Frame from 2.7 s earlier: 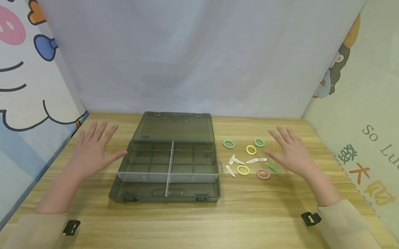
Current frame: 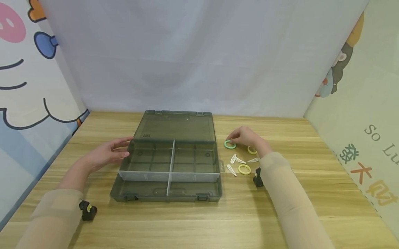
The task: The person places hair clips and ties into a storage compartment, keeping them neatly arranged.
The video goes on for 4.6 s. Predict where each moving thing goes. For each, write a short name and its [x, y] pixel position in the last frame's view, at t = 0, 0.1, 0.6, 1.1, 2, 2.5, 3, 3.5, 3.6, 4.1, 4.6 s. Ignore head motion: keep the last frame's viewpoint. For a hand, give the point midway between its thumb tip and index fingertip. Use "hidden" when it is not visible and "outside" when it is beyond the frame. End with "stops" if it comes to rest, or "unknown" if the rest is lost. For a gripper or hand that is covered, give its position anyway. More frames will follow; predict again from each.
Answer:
green hair tie: [230, 145] [230, 145] [227, 140] [221, 134] [202, 126] [181, 128] [160, 139] [147, 146] [145, 148] [142, 160] [139, 170]
right hand: [225, 140] [224, 140] [222, 136] [217, 130] [199, 122] [179, 124] [158, 133] [145, 140] [144, 142] [140, 154] [137, 163]

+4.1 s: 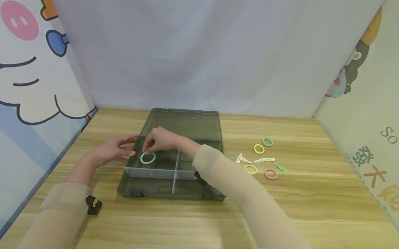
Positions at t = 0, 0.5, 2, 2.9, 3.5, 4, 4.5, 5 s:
green hair tie: [148, 158] [145, 167] stops
right hand: [146, 151] [143, 160] [166, 150] [206, 152] [231, 157] [242, 162] [240, 163] [238, 163]

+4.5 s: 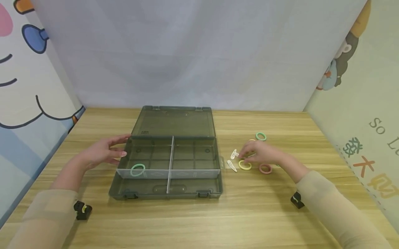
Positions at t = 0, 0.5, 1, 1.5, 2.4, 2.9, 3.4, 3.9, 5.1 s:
yellow hair tie: [245, 165] [245, 165] [243, 163] [238, 160] [215, 146] [191, 146] [169, 150] [156, 157] [154, 170]
right hand: [237, 159] [235, 160] [234, 159] [228, 155] [207, 142] [184, 142] [163, 145] [151, 152] [149, 165]

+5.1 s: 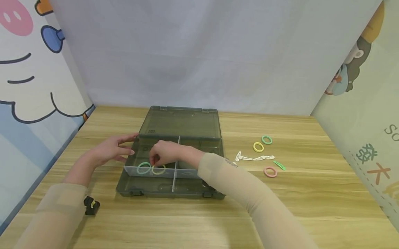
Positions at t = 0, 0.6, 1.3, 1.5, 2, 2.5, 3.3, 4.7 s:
right hand: [154, 164] [156, 164] [170, 157] [176, 155] [193, 150] [219, 148] [255, 158] [261, 166]

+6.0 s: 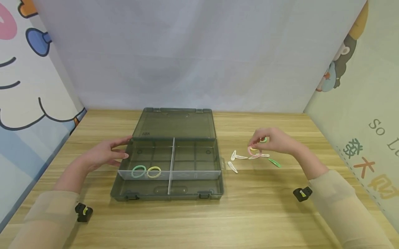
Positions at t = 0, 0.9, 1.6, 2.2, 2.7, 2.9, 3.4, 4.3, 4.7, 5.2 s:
pink hair tie: [255, 151] [225, 133] [189, 136] [167, 148] [161, 155] [162, 159] [163, 169] [164, 173] stops
right hand: [246, 146] [218, 129] [184, 133] [162, 145] [156, 152] [156, 156] [157, 165] [159, 167] [159, 167] [166, 163]

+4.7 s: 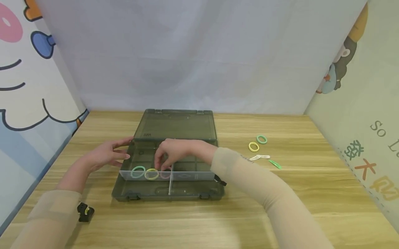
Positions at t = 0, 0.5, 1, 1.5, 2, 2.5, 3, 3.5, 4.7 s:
right hand: [160, 167] [167, 163] [183, 155] [202, 144] [224, 137] [241, 131] [246, 133] [247, 139] [244, 144]

